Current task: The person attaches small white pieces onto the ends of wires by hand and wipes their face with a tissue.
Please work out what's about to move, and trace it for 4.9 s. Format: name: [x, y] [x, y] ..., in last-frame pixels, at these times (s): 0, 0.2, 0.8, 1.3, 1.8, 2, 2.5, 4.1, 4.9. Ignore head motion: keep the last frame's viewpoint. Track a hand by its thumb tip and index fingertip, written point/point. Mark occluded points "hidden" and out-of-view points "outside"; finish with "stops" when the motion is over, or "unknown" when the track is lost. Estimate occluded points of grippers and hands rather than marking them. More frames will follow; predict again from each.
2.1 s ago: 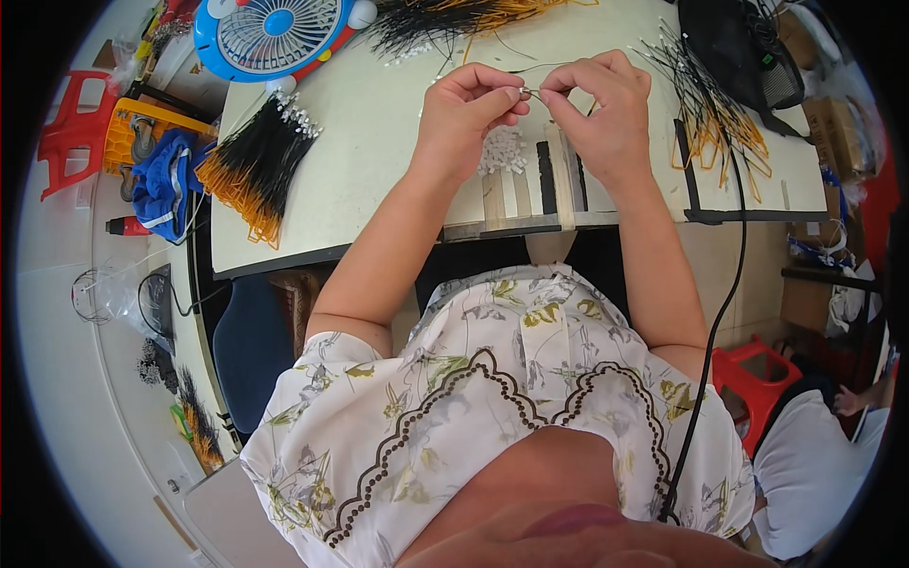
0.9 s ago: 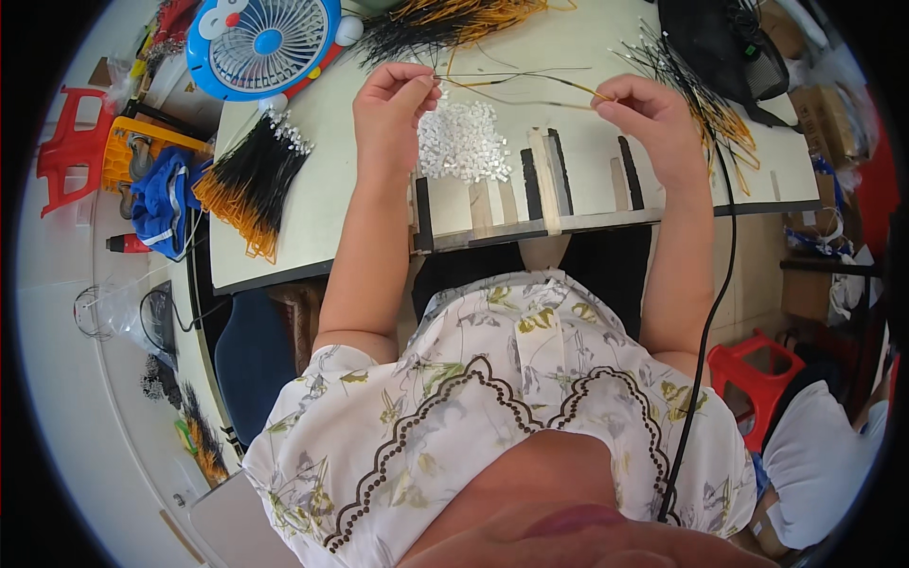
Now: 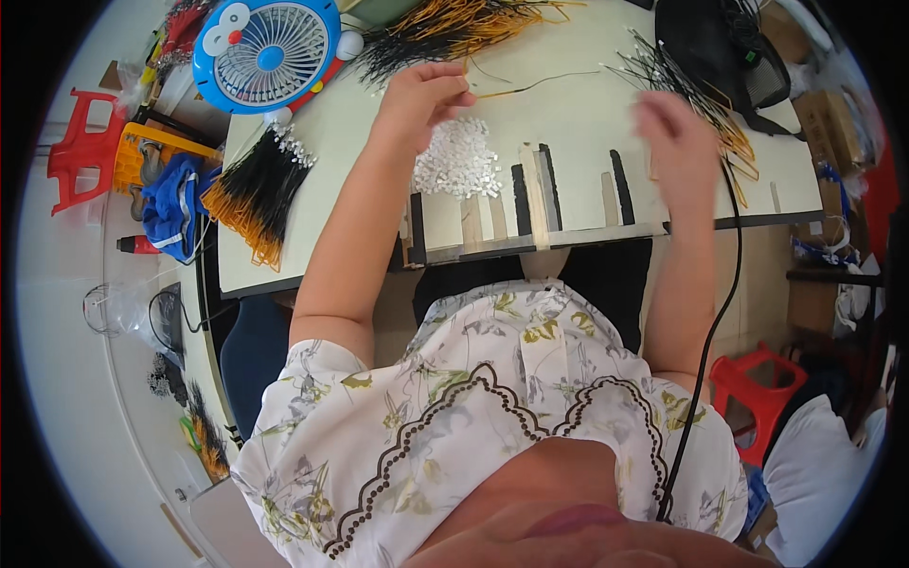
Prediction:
black and orange wire: [531, 85] [558, 109] [601, 119] [565, 113] [556, 118] [514, 104] [520, 106] [529, 107] [529, 110]
left hand: [463, 85]/[458, 78] [522, 115]/[525, 115] [522, 88]/[525, 66] [473, 73]/[485, 66] [503, 125]/[512, 119] [504, 104]/[508, 97] [498, 113]/[497, 112] [504, 107]/[510, 101] [504, 110]/[506, 102]
right hand: [638, 108]/[640, 96] [553, 115]/[545, 123] [618, 125]/[612, 142] [613, 129]/[620, 149] [576, 104]/[585, 89] [521, 107]/[525, 98] [533, 112]/[536, 112] [542, 112]/[548, 112] [539, 114]/[547, 116]

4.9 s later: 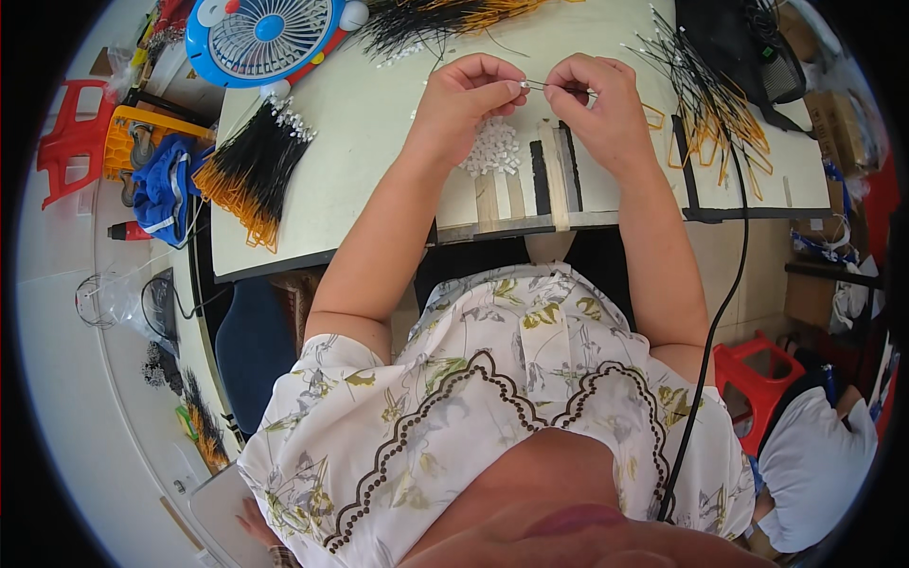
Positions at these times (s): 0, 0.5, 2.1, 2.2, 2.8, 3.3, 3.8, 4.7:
black and orange wire: [541, 85] [541, 88] [540, 89] [540, 89] [540, 90] [540, 89] [522, 77] hidden
left hand: [515, 85]/[516, 77] [522, 90]/[523, 82] [518, 83]/[521, 74] [518, 82]/[521, 74] [517, 83]/[524, 76] [524, 87]/[525, 77] [473, 63]/[472, 51] [515, 19]/[516, 9]
right hand: [552, 90]/[559, 93] [546, 92]/[555, 95] [552, 90]/[557, 92] [553, 89]/[557, 92] [556, 91]/[559, 90] [552, 91]/[557, 91] [547, 93]/[554, 95] [597, 25]/[610, 4]

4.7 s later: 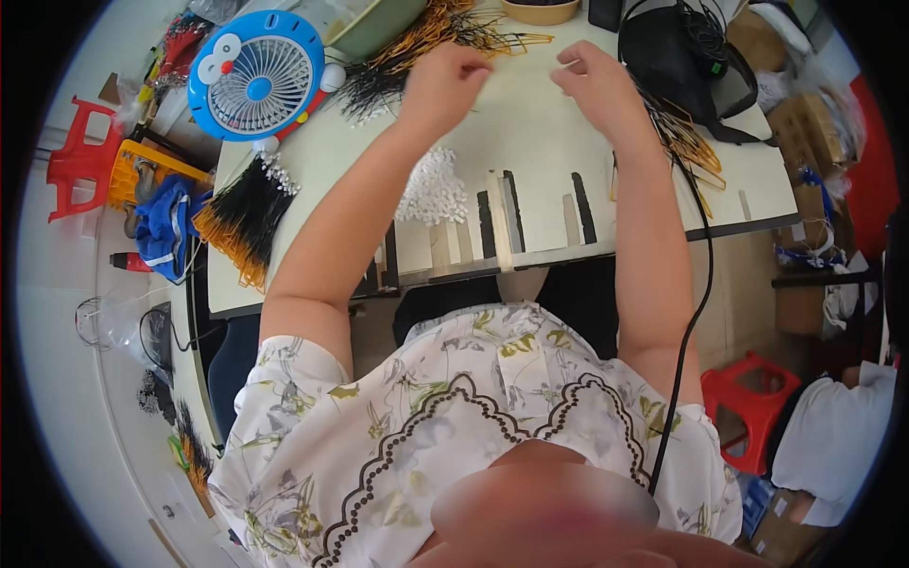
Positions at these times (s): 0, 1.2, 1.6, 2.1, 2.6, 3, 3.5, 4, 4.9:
black and orange wire: hidden [563, 85] [538, 108] [484, 120] [486, 124] [487, 129] [494, 132] [501, 128] [495, 123]
left hand: [484, 76]/[485, 66] [494, 15]/[498, 11] [482, 114]/[481, 128] [458, 114]/[468, 121] [468, 127]/[471, 124] [466, 130]/[469, 125] [477, 131]/[477, 129] [473, 146]/[473, 140] [477, 121]/[478, 117]
right hand: [556, 75]/[569, 53] [624, 82]/[615, 77] [584, 100]/[580, 93] [497, 122]/[495, 119] [504, 128]/[497, 126] [501, 129]/[497, 128] [503, 138]/[503, 141] [507, 132]/[508, 132] [504, 124]/[505, 120]

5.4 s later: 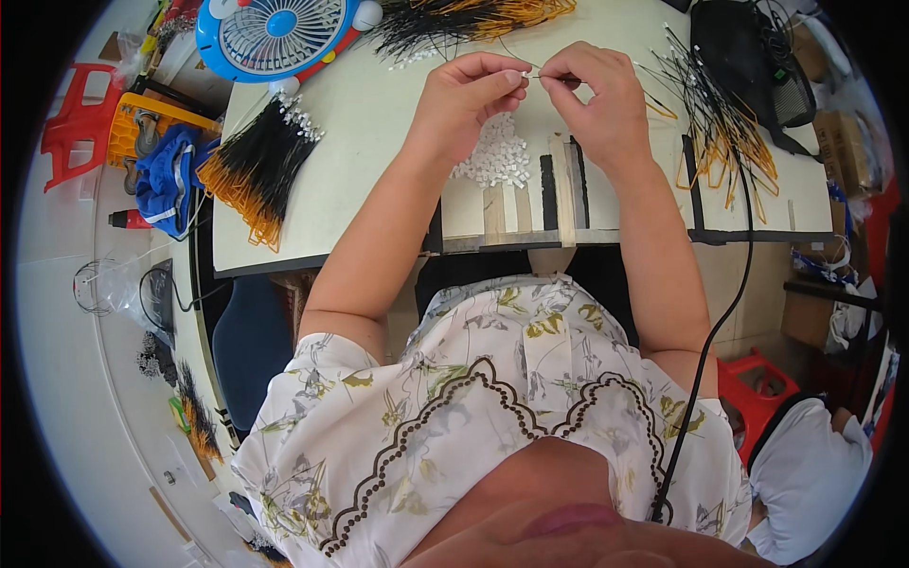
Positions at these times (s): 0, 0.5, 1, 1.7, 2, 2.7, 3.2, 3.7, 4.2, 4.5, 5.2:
left hand: [515, 74]/[522, 67] [517, 77]/[521, 69] [513, 75]/[518, 67] [524, 93]/[530, 84] [519, 81]/[525, 76] stops
right hand: [551, 80]/[552, 78] [548, 82]/[551, 81] [561, 78]/[555, 70] [541, 96]/[540, 63] [552, 89]/[555, 84] [554, 88]/[564, 88] [553, 90]/[562, 91] unknown

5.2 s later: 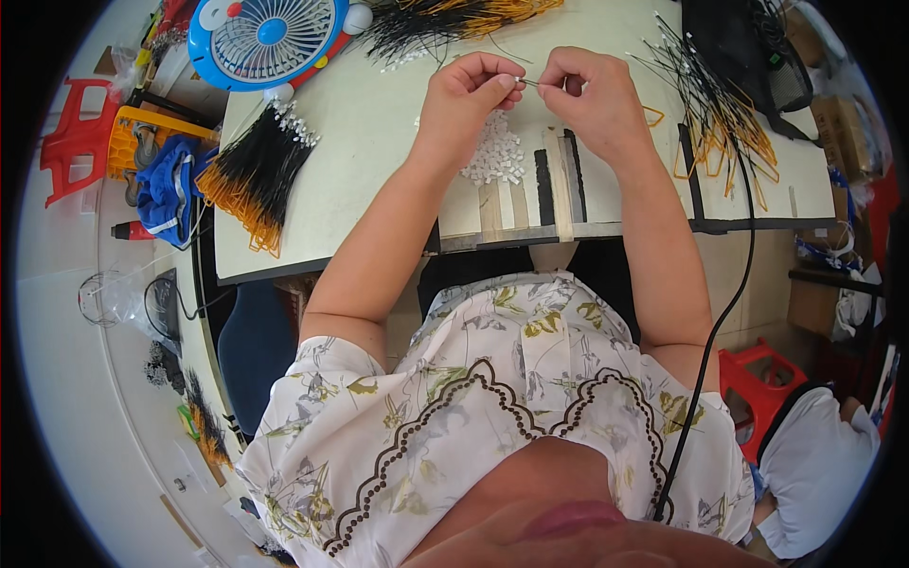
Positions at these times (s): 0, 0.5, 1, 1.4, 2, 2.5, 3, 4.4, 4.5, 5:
left hand: [510, 78]/[520, 71] [508, 77]/[517, 71] [515, 82]/[524, 74] [518, 82]/[527, 77] [513, 77]/[520, 71] [516, 84]/[521, 78] [516, 85]/[520, 78] outside outside outside
right hand: [544, 87]/[554, 87] [538, 90]/[546, 90] [545, 92]/[556, 95] [546, 93]/[560, 95] [538, 92]/[545, 94] [544, 86]/[549, 85] [540, 87]/[545, 89] [652, 91]/[659, 80] [646, 92]/[653, 81] [621, 100]/[628, 91]

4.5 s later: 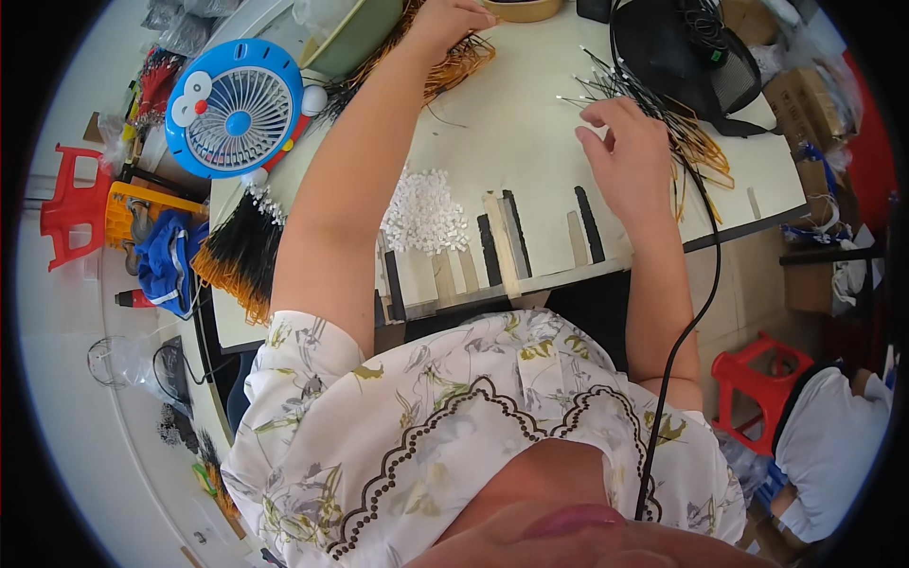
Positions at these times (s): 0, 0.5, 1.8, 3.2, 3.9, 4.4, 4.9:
left hand: [490, 20]/[488, 27] outside [450, 145]/[451, 136] [457, 138]/[462, 126] [462, 142]/[466, 131] stops
right hand: [589, 128]/[594, 116] [565, 143]/[571, 133] [484, 135]/[488, 138] [490, 135]/[496, 139] [490, 140]/[498, 144] stops

